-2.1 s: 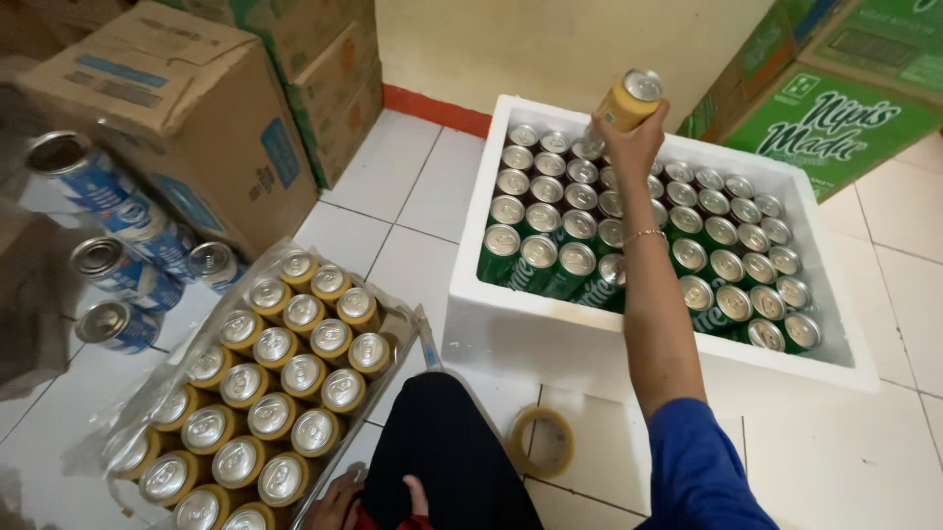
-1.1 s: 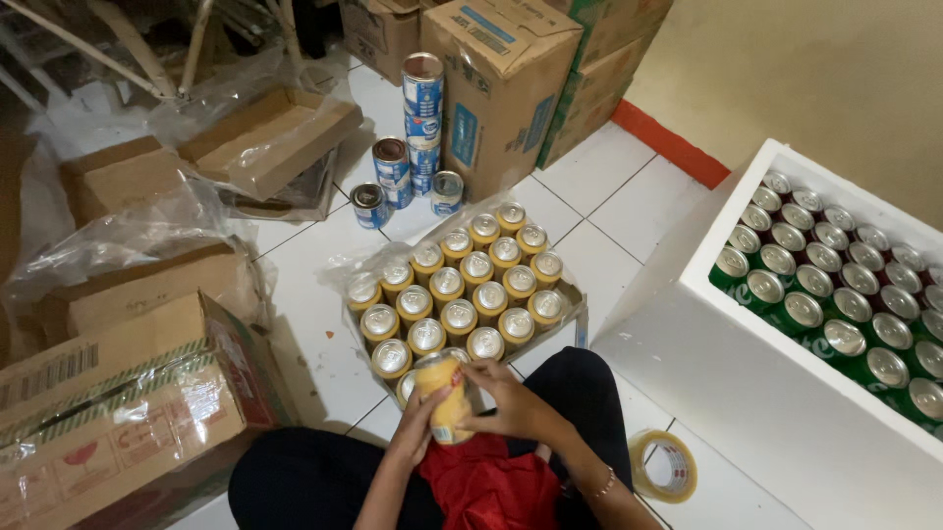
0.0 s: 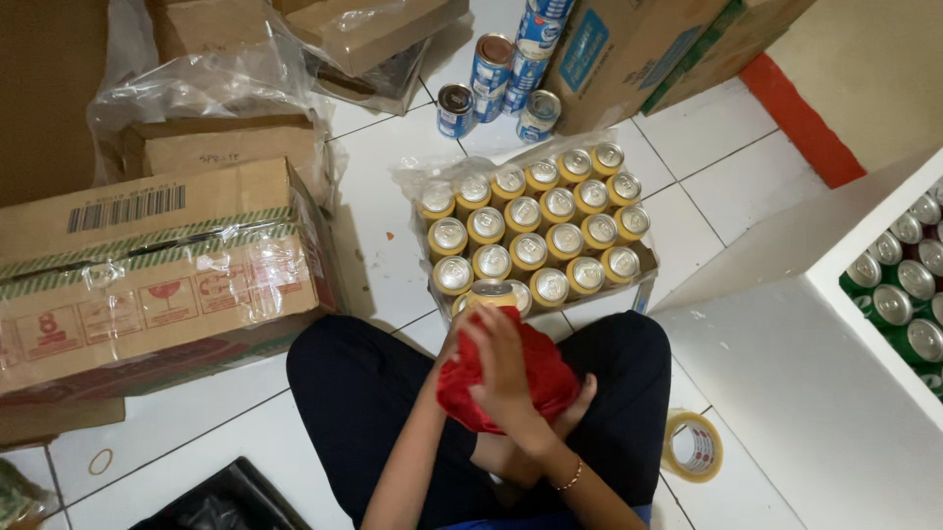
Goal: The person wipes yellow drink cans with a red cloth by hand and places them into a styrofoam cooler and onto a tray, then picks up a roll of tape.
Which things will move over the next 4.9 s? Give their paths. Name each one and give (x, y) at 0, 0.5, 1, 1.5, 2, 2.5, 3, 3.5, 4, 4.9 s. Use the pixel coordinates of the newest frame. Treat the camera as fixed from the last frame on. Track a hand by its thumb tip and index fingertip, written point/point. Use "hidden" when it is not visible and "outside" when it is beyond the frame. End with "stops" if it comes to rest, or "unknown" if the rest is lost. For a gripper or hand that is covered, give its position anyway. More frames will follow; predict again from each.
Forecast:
yellow drink can: (488, 302) (476, 314) (470, 322) (455, 318) (466, 309) (457, 297) (457, 287) (454, 323) stops
red cloth: (505, 377) (498, 380) (491, 385) (527, 396) (473, 388) (461, 367) (456, 369) (500, 365) (511, 356) (504, 356)
left hand: (495, 311)/(490, 299) (471, 296)/(479, 291) (452, 296)/(482, 296) (419, 300)/(459, 295) (440, 298)/(488, 300) (450, 306)/(486, 294) (441, 324)/(454, 299) (417, 297)/(452, 295) (444, 310)/(468, 306) (438, 303)/(469, 300)
right hand: (473, 372)/(468, 327) (501, 307)/(503, 279) (503, 310)/(496, 283) (584, 426)/(608, 439) (491, 380)/(478, 363) (483, 317)/(492, 277) (451, 352)/(473, 307) (556, 301)/(542, 305) (540, 340)/(531, 351) (501, 324)/(484, 304)

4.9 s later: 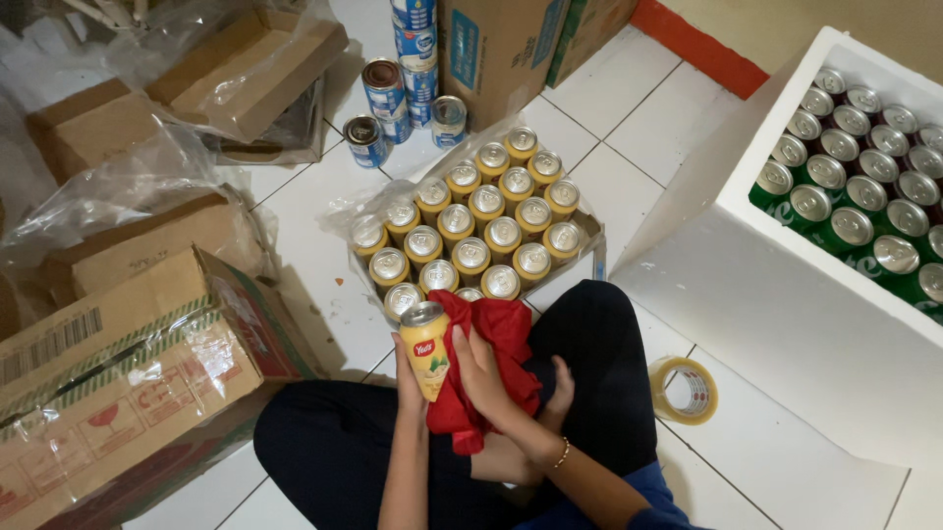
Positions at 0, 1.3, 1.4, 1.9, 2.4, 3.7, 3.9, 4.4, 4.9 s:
yellow drink can: (427, 350) (428, 334) (419, 328) (409, 339) (420, 339) (394, 344) (395, 349) (414, 360) (455, 357)
red cloth: (483, 364) (476, 368) (475, 373) (473, 366) (475, 385) (474, 383) (476, 366) (479, 374) (514, 402)
left hand: (398, 336)/(430, 323) (414, 335)/(414, 317) (412, 336)/(404, 316) (385, 340)/(417, 323) (385, 339)/(419, 321) (395, 356)/(388, 321) (372, 360)/(388, 323) (421, 387)/(398, 320) (483, 388)/(468, 338)
right hand: (458, 340)/(438, 326) (452, 337)/(447, 316) (438, 360)/(440, 323) (430, 337)/(431, 302) (438, 390)/(443, 358) (491, 357)/(485, 348) (481, 365)/(470, 339) (466, 380)/(449, 335) (547, 426)/(530, 418)

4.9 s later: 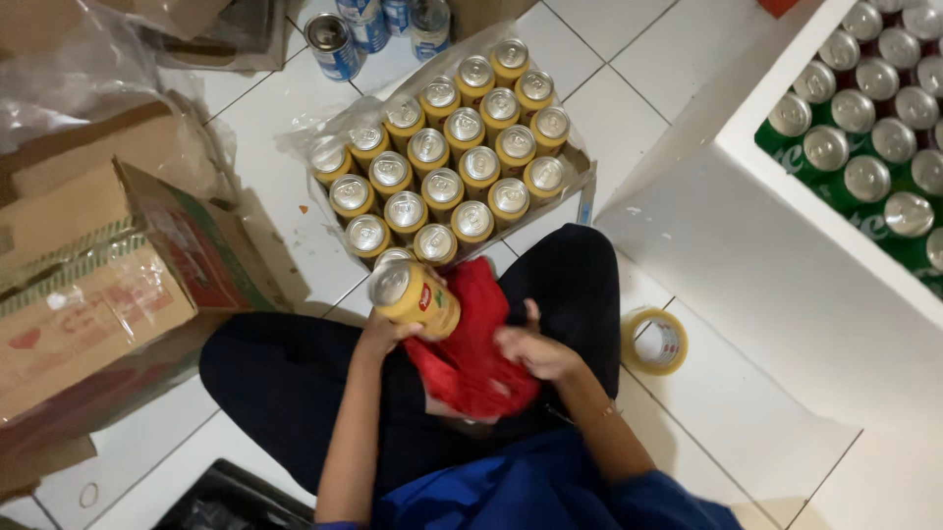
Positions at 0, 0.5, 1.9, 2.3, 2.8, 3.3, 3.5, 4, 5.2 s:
yellow drink can: (414, 299) (558, 289) (587, 168) (586, 163) (596, 130) (599, 136) (596, 145) (593, 152) (574, 158)
left hand: (440, 332)/(430, 280) (558, 331)/(575, 289) (570, 248)/(543, 242) (545, 246)/(541, 234) (590, 229)/(564, 204) (627, 230)/(604, 190) (627, 229)/(607, 191) (625, 226)/(610, 193) (623, 215)/(609, 184)
right hand: (506, 372)/(490, 363) (566, 327)/(570, 246) (576, 195)/(605, 153) (579, 180)/(615, 144) (603, 116)/(642, 114) (606, 117)/(640, 132) (603, 126)/(641, 139) (594, 127)/(621, 129) (566, 177)/(568, 143)

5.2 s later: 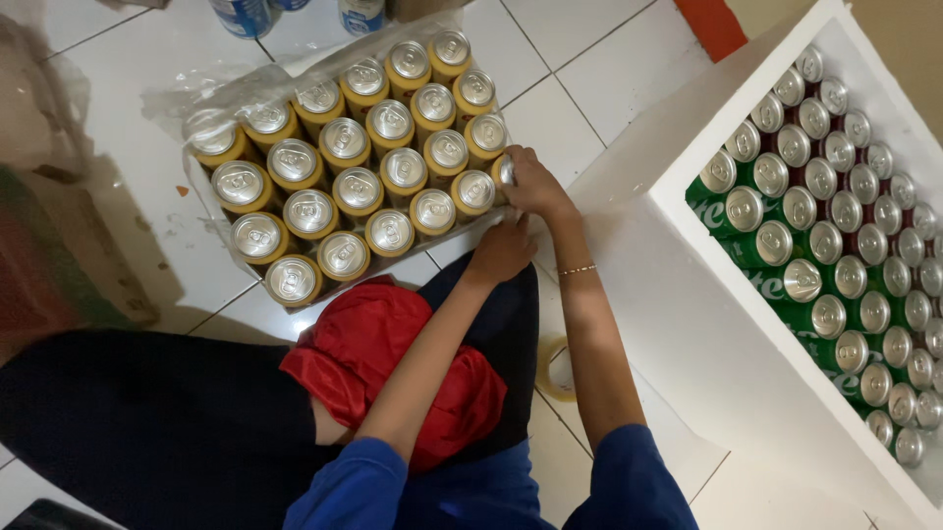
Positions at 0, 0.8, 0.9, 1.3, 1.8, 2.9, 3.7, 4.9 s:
plastic-wrapped tray of yellow cans: (354, 162) (360, 163) (369, 164) (373, 159) (368, 155) (351, 148) (352, 140) (350, 153)
left hand: (551, 239)/(540, 202) (294, 304)/(264, 291) (310, 324)/(245, 291) (321, 308)/(270, 274) (305, 298)/(261, 264) (132, 22)/(141, 74) (159, 74)/(151, 48) (223, 258)/(213, 252)
right hand: (496, 190)/(502, 153) (458, 229)/(451, 209) (445, 236)/(452, 212) (429, 240)/(481, 214) (407, 245)/(478, 208) (485, 20)/(485, 44) (490, 15)/(501, 11) (491, 174)/(508, 155)

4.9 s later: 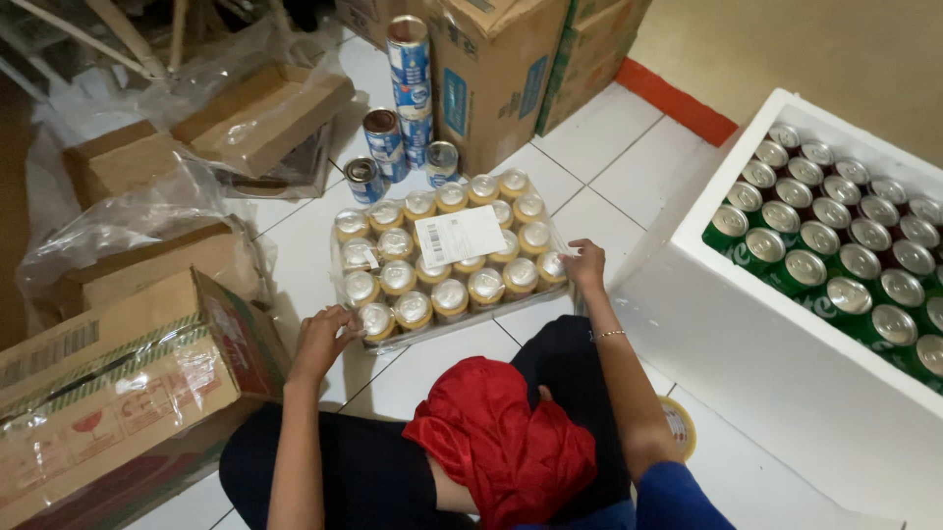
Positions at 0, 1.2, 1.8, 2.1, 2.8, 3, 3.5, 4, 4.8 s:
roll of clear packing tape: (676, 428) (676, 428) (676, 428) (666, 428) (566, 391) (513, 407) (474, 417) (475, 419) (490, 408)
left hand: (369, 340)/(363, 335) (367, 332)/(369, 335) (369, 378)/(360, 365) (357, 331)/(361, 353) (531, 459)/(522, 410) (528, 468)/(507, 445) (509, 489)/(484, 462) (504, 478)/(475, 456) (539, 454)/(499, 432)
right hand: (555, 258)/(565, 242) (575, 261)/(569, 264) (664, 378)/(667, 368) (680, 439)/(715, 451) (589, 407)/(594, 388) (551, 403)/(547, 365) (514, 404)/(508, 372) (498, 379)/(498, 382) (518, 371)/(513, 375)

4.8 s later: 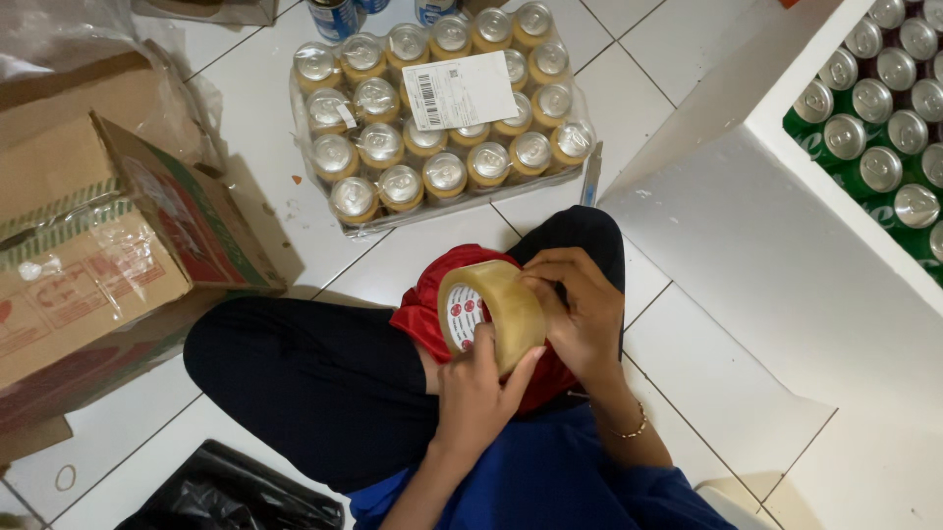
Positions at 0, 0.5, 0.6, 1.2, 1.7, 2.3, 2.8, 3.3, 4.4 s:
roll of clear packing tape: (491, 317) (495, 317) (496, 317) (492, 322) (495, 339) (512, 335) (508, 348) (524, 397) (510, 424)
left hand: (540, 364)/(497, 338) (544, 365)/(506, 339) (543, 363)/(499, 324) (530, 353)/(477, 291) (513, 334)/(488, 298) (534, 391)/(498, 349) (534, 350)/(520, 346) (545, 446)/(509, 437) (540, 469)/(500, 448)
right hand: (530, 281)/(524, 286) (542, 289)/(532, 294) (548, 295)/(538, 302) (521, 284)/(515, 284) (517, 318)/(508, 327) (608, 288)/(593, 299) (617, 340)/(608, 353) (758, 321)/(736, 326) (914, 324)/(893, 343)

